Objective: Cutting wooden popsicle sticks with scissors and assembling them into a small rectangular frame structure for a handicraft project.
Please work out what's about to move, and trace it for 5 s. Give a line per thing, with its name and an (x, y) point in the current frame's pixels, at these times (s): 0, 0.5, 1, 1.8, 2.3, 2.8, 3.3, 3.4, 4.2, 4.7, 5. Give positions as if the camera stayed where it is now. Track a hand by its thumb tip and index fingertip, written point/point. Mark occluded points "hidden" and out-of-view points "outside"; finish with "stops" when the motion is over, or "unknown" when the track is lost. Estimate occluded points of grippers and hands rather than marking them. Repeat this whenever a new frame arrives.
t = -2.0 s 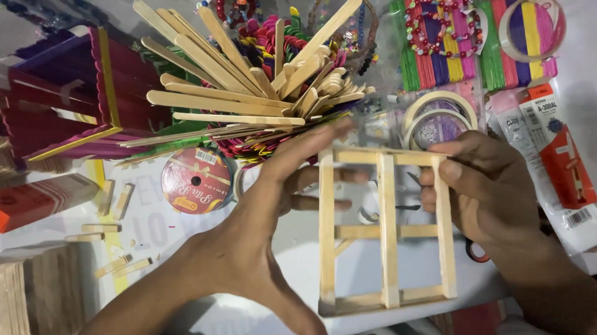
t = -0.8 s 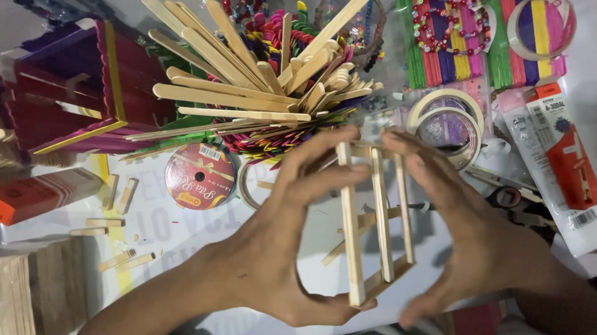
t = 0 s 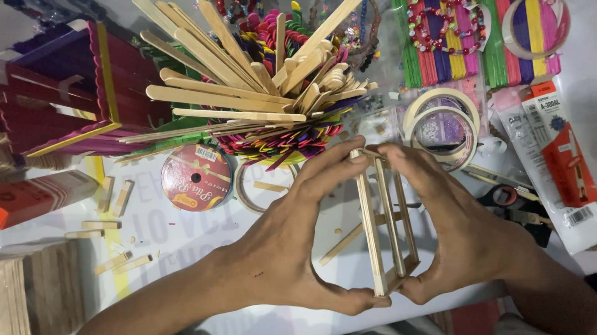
wooden popsicle stick frame: (385, 221) (385, 221) (384, 221) (323, 287) (328, 286) (336, 292) (315, 292) (308, 283) (321, 277) (317, 267) (297, 260)
black and red handled scissors: (466, 207) (466, 207) (466, 207) (466, 207) (466, 207) (466, 207) (466, 207) (466, 207) (459, 206) (449, 205) (456, 209)
left hand: (380, 307)/(360, 161) (380, 301)/(363, 173) (379, 300)/(362, 179) outside/(224, 299) outside/(248, 301) outside/(250, 308) (339, 272)/(347, 202) (340, 244)/(351, 208) (362, 230)/(372, 210) (357, 219)/(362, 207) (349, 217)/(358, 210)
right hand: (392, 281)/(396, 156) (391, 285)/(397, 157) (388, 282)/(396, 157) (385, 253)/(361, 177) (380, 218)/(369, 190) (388, 222)/(382, 198) (374, 233)/(363, 204) (368, 228)/(357, 201) (511, 220)/(505, 194) (474, 235)/(463, 199) (486, 240)/(476, 207)

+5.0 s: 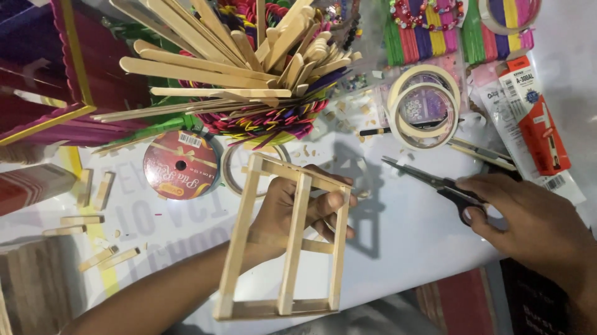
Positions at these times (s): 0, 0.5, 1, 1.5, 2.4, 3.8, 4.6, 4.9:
wooden popsicle stick frame: (291, 242) (278, 229) (292, 234) (278, 231) (273, 229) (283, 236) (292, 240) (297, 242)
black and red handled scissors: (442, 186) (480, 201) (455, 194) (378, 201) (365, 199) stops
left hand: (341, 196)/(349, 189) (339, 192)/(344, 199) (341, 205)/(347, 200) (339, 196)/(344, 199) (331, 191)/(340, 190) (331, 202)/(339, 191) (322, 188)/(338, 195) (320, 186)/(341, 197)
right hand: (471, 213)/(461, 183) (487, 243)/(478, 190) (460, 246)/(458, 174) (384, 235)/(384, 185) (375, 235)/(369, 182) (382, 221)/(371, 179) (387, 215)/(376, 181) (380, 223)/(370, 182)

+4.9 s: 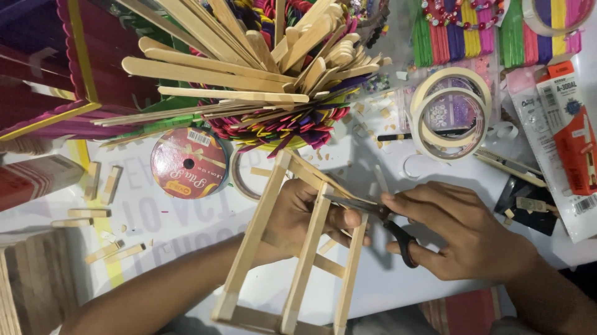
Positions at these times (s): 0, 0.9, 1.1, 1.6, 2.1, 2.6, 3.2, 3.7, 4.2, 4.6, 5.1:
wooden popsicle stick frame: (304, 253) (310, 256) (311, 256) (312, 263) (318, 264) (321, 265) (325, 269) (326, 272) (324, 271) (333, 275) (328, 279)
left hand: (331, 195)/(354, 209) (353, 236)/(357, 207) (329, 233)/(350, 202) (365, 231)/(371, 222) (354, 237)/(367, 231) (362, 237)/(367, 236) (364, 245)/(370, 233) (359, 227)/(367, 228) (335, 219)/(334, 164) (322, 195)/(329, 177) (323, 196)/(328, 175)
right hand: (393, 240)/(387, 198) (389, 250)/(390, 201) (405, 237)/(394, 205) (388, 250)/(388, 203) (388, 254)/(397, 205) (404, 240)/(401, 206) (383, 259)/(395, 208) (403, 244)/(403, 205) (395, 250)/(407, 206) (388, 258)/(401, 210) (384, 260)/(398, 213)

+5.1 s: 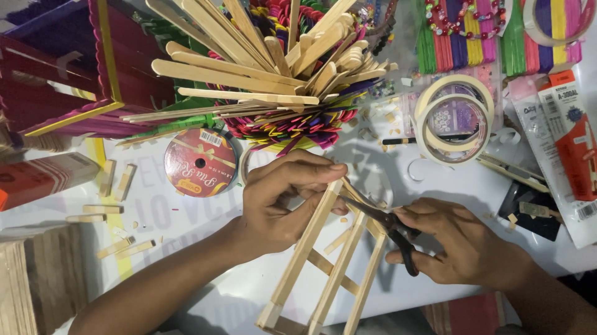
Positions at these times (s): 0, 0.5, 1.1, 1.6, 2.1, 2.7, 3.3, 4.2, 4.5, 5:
wooden popsicle stick frame: (336, 270) (339, 275) (324, 265) (329, 270) (330, 269) (325, 265) (324, 263) (324, 258) (340, 262) (359, 294)
black and red handled scissors: (388, 221) (385, 222) (385, 221) (384, 223) (384, 220) (383, 221) (381, 220) (381, 226) (426, 242) (495, 191)
left hand: (331, 192)/(337, 171) (340, 199)/(344, 178) (345, 200)/(339, 176) (340, 194)/(335, 180) (334, 200)/(335, 187) (348, 206)/(341, 185) (347, 207)/(336, 186) (336, 202)/(344, 190) (334, 193)/(324, 173) (348, 225)/(348, 210)
right hand: (388, 259)/(402, 211) (389, 266)/(402, 215) (386, 264)/(401, 216) (384, 266)/(399, 216) (380, 254)/(398, 213) (376, 262)/(397, 216) (375, 258)/(395, 216) (376, 282)/(390, 203) (455, 315)/(427, 225) (450, 238)/(465, 198)

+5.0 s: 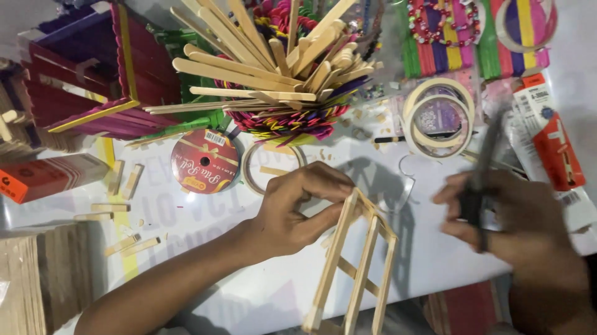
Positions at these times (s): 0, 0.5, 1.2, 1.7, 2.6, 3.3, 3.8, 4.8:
wooden popsicle stick frame: (356, 270) (390, 283) (379, 209) (381, 226) (347, 188) (352, 178) (352, 174) (359, 170)
black and red handled scissors: (479, 181) (403, 201) (395, 229) (435, 212) (409, 259) (403, 256) (400, 251) (399, 249)
left hand: (345, 208)/(345, 194) (364, 245)/(359, 217) (373, 223)/(363, 216) (377, 230)/(367, 218) (350, 214)/(351, 192) (359, 217)/(358, 179) (366, 229)/(358, 187) (374, 236)/(369, 192)
right hand: (440, 228)/(452, 189) (394, 222)/(400, 195) (399, 219)/(396, 203) (404, 240)/(417, 205) (399, 308)/(415, 250) (390, 300)/(404, 245) (382, 298)/(400, 236) (377, 290)/(398, 237)

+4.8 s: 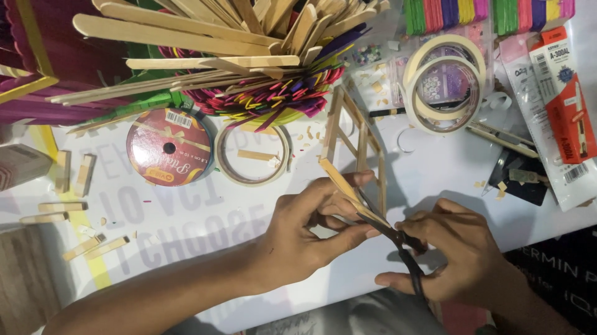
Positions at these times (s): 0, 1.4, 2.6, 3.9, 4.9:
wooden popsicle stick frame: (354, 156) (360, 158) (345, 168) (371, 172) (356, 209)
black and red handled scissors: (399, 239) (398, 239) (477, 176) (387, 169) (387, 169)
left hand: (373, 234)/(368, 182) (369, 240)/(362, 209) (370, 235)/(367, 175) (385, 262)/(392, 180) (310, 191)/(311, 196)
right hand: (374, 282)/(397, 226) (373, 279)/(400, 221) (457, 209)/(492, 164) (382, 238)/(396, 242) (383, 182)/(370, 152)

